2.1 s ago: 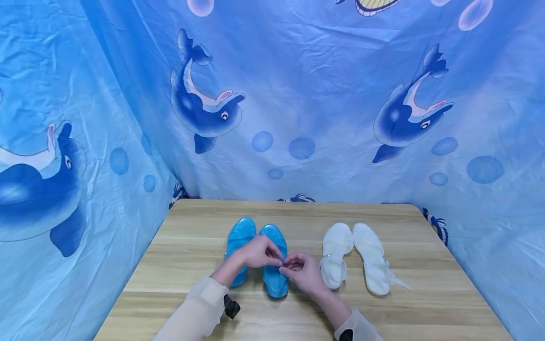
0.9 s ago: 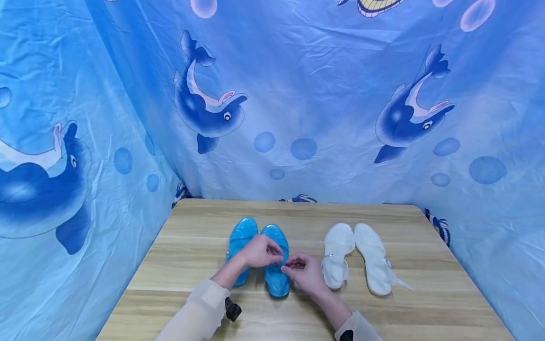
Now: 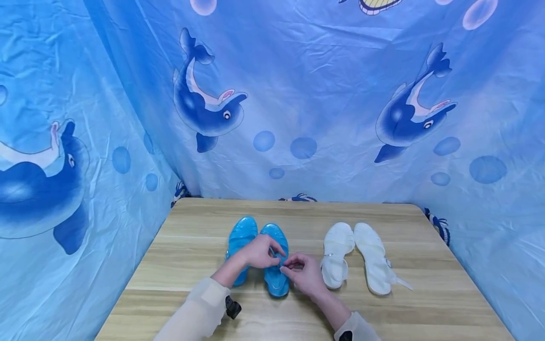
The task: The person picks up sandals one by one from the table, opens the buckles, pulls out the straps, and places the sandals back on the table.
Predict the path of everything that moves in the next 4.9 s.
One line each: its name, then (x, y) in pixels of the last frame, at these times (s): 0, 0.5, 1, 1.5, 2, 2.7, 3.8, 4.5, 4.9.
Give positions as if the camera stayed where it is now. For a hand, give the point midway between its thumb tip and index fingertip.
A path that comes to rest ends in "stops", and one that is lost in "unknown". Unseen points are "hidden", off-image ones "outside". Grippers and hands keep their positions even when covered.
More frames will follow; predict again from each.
left hand: (279, 261) (278, 263) (278, 267) (279, 265) (279, 267) (279, 266) (278, 272) (280, 264) (278, 261)

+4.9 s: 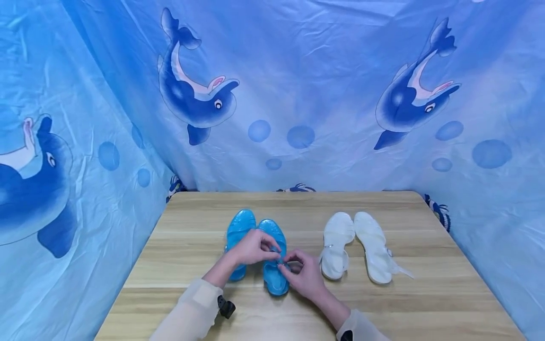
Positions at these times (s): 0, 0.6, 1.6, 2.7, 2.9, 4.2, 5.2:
left hand: (276, 256) (274, 264) (277, 265) (279, 270) (278, 269) (281, 260) (279, 264)

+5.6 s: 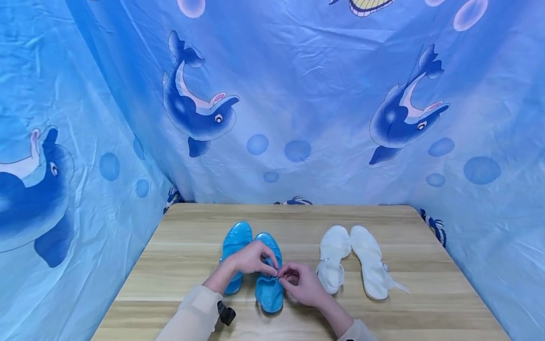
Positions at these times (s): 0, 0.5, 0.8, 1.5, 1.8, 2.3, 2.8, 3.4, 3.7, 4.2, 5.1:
left hand: (273, 275) (274, 275) (274, 272) (273, 264) (274, 262) (280, 259) (280, 257) (270, 271) (265, 280) (267, 278) (266, 274)
right hand: (273, 282) (273, 284) (273, 283) (275, 283) (275, 279) (280, 264) (294, 258) (278, 265) (268, 275) (265, 279) (270, 272)

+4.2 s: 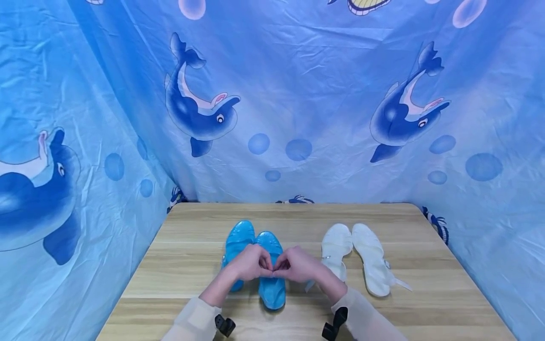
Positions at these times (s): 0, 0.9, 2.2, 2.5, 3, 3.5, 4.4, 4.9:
left hand: (269, 276) (268, 272) (269, 268) (272, 267) stops
right hand: (267, 277) (272, 269) stops

